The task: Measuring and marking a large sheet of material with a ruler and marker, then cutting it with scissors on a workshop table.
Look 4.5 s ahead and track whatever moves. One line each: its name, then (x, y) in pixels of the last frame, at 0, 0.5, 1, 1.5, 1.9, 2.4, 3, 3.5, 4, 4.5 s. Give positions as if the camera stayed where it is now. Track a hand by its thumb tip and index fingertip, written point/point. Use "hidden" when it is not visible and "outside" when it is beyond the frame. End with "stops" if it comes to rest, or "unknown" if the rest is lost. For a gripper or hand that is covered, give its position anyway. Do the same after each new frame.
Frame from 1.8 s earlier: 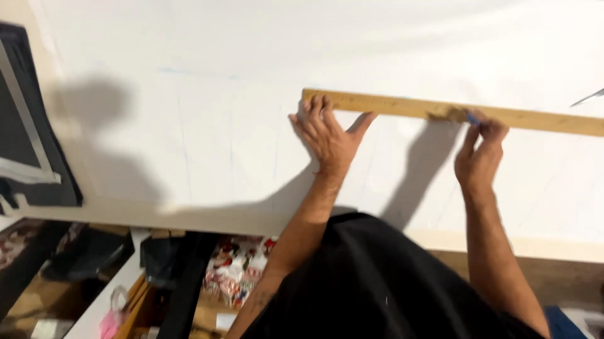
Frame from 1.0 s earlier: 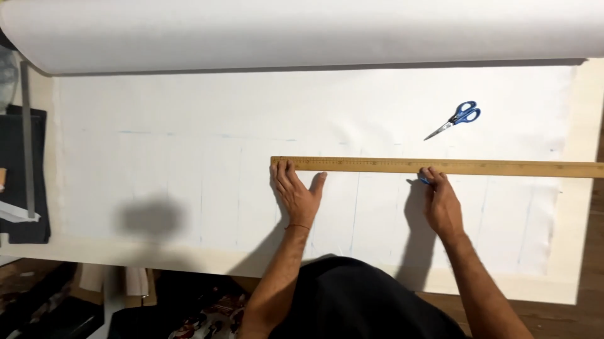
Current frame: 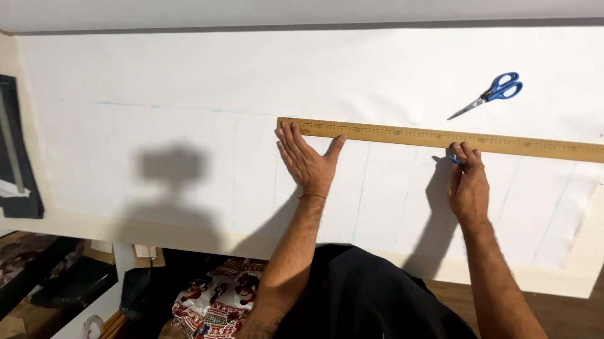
long wooden ruler: (442, 138) (453, 134) (451, 133) (407, 128) (408, 131) (463, 141) (483, 141) (478, 139) (484, 138) (491, 139)
blue tailor's chalk: (454, 159) (458, 155) (398, 124) (351, 115) (280, 111) (475, 161) (512, 164) stops
left hand: (346, 137)/(293, 123) (348, 134)/(295, 122) (348, 132)/(294, 121) (344, 131)/(290, 119) (328, 132)/(295, 122) (365, 145)/(317, 131) (383, 144)/(349, 130) (383, 144)/(350, 131) (383, 143)/(351, 131) (387, 139)/(349, 130)
right hand: (460, 165)/(457, 149) (459, 157)/(463, 154) (408, 129)/(405, 124) (358, 115)/(354, 113) (297, 114)/(289, 113) (479, 162)/(483, 157) (518, 170)/(522, 156) (521, 170)/(524, 159) (520, 171)/(525, 154) (513, 164)/(518, 165)

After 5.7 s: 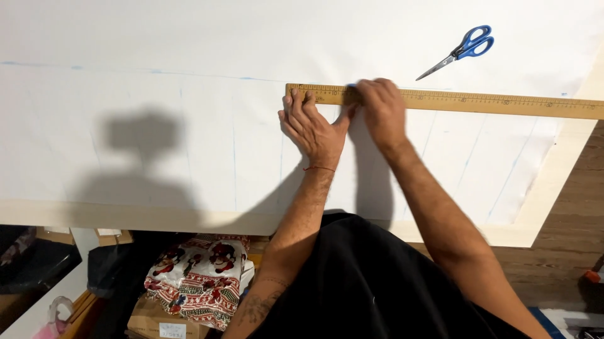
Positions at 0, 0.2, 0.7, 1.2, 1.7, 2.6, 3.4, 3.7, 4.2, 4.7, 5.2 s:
long wooden ruler: (445, 101) (448, 102) (479, 112) (554, 124) (574, 112) (572, 104) (552, 104) (559, 105) (584, 109) outside (569, 271)
blue tailor's chalk: (352, 86) (312, 84) (428, 169) (574, 145) (603, 127) outside (450, 86) (545, 106) outside outside (600, 231)
left hand: (353, 103)/(310, 93) (325, 103)/(312, 96) (363, 122)/(318, 102) (412, 128)/(367, 110) (427, 109)/(385, 103) (422, 106)/(387, 99) (433, 103)/(390, 100) (436, 103)/(387, 99) (432, 105)/(385, 98) (401, 198)/(387, 189) (399, 278)/(385, 270)
right hand: (364, 89)/(357, 86) (321, 89)/(317, 85) (432, 174)/(436, 165) (571, 150)/(579, 148) (601, 134)/outside outside (459, 87)/(454, 86) (464, 97)/(456, 85) outside outside (603, 239)/outside

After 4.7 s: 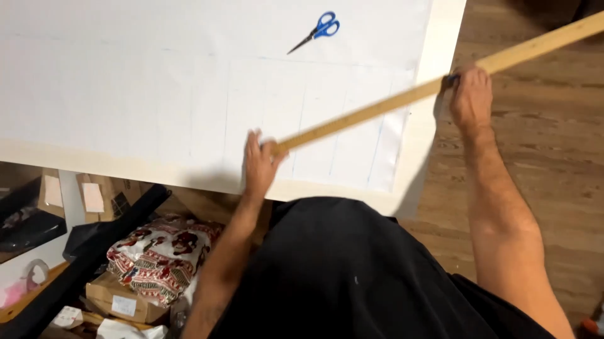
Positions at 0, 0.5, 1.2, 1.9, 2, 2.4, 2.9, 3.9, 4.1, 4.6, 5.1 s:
long wooden ruler: (436, 87) (429, 225) (317, 325) outside outside (341, 334) (352, 331) (238, 304) (226, 309) (221, 309) (216, 305)
blue tailor's chalk: (456, 77) (472, 198) (366, 313) (363, 325) (368, 322) (388, 316) (405, 298) (295, 292) (283, 297) (275, 302) (268, 291)
left hand: (287, 151)/(271, 140) (280, 223)/(266, 212) (205, 271)/(196, 270) (206, 281)/(194, 282) (209, 280)/(197, 280) (222, 282)/(212, 285) (224, 301)/(212, 309) (135, 265)/(121, 270) (120, 262)/(107, 263) (120, 251)/(110, 250) (111, 257)/(104, 256)
right hand: (460, 76)/(457, 73) (473, 204)/(478, 198) (366, 319)/(370, 316) (362, 332)/(368, 326) (367, 329)/(373, 323) (388, 323)/(394, 316) (406, 304)/(413, 299) (295, 298)/(300, 292) (281, 302)/(288, 297) (272, 306)/(280, 303) (265, 296)/(273, 293)

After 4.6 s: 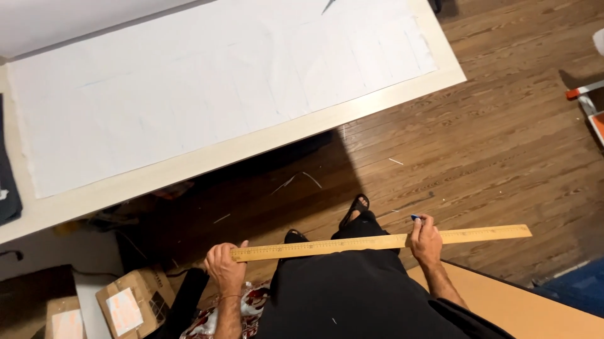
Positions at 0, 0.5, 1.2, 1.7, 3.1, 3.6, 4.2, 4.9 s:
long wooden ruler: (377, 243) (372, 240) (345, 215) (310, 160) (186, 195) (164, 191) (16, 135) outside
blue tailor's chalk: (415, 218) (403, 211) (363, 179) (312, 121) (205, 170) (182, 166) (145, 145) (125, 157)
left hand: (247, 245)/(235, 250) (237, 261)/(227, 266) (228, 288)/(223, 285) (207, 249)/(190, 260) (79, 212)/(55, 213) (63, 207)/(35, 210) (6, 230)/outside (8, 220)/outside
right hand: (416, 221)/(420, 219) (404, 215)/(408, 211) (365, 181)/(369, 176) (315, 123)/(315, 119) (205, 173)/(207, 170) (183, 169)/(183, 165) (145, 148)/(146, 144) (128, 165)/(124, 158)

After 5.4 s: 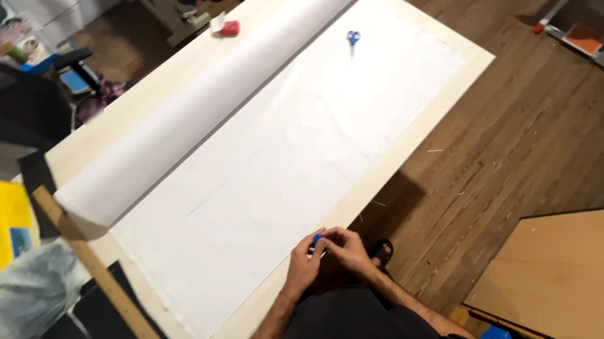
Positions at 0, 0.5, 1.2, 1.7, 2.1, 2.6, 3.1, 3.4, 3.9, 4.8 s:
blue tailor's chalk: (316, 240) (398, 172) hidden hidden hidden hidden hidden hidden (294, 8) outside
blue-handled scissors: (352, 42) (352, 42) (352, 42) (355, 43) outside outside outside outside outside outside
left hand: (324, 241)/(326, 232) (408, 168)/(407, 167) (351, 69)/(341, 69) (358, 63)/(356, 67) (476, 5)/(478, 11) outside outside outside (294, 3)/(291, 2) (417, 46)/(414, 60)
right hand: (322, 240)/(320, 237) (502, 196)/(495, 192) (546, 95)/(540, 90) (516, 44)/(509, 40) outside outside outside outside outside outside

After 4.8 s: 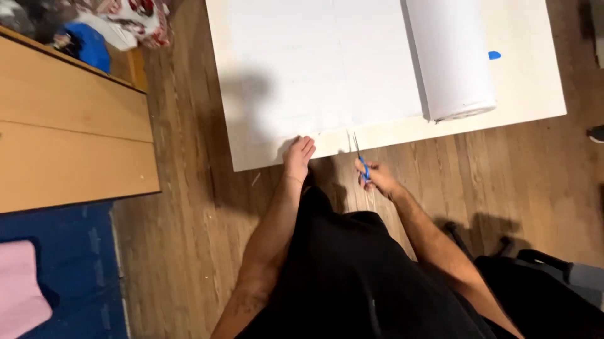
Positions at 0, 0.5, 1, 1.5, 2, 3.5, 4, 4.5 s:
blue-handled scissors: (361, 158) (357, 143) (354, 142) (352, 137) (350, 137) (392, 162) (517, 164) (552, 208)
left hand: (307, 139)/(301, 137) (302, 138)/(302, 130) (296, 137)/(295, 133) (334, 140)/(335, 130) (340, 131)/(343, 132) (395, 160)/(392, 161) (527, 169)/(506, 162) (563, 208)/(567, 203)
right hand: (356, 163)/(360, 175) (351, 145)/(355, 159) (348, 148)/(355, 160) (348, 137)/(348, 155) (344, 141)/(346, 156) (373, 176)/(383, 171) (482, 171)/(495, 168) (533, 199)/(529, 200)

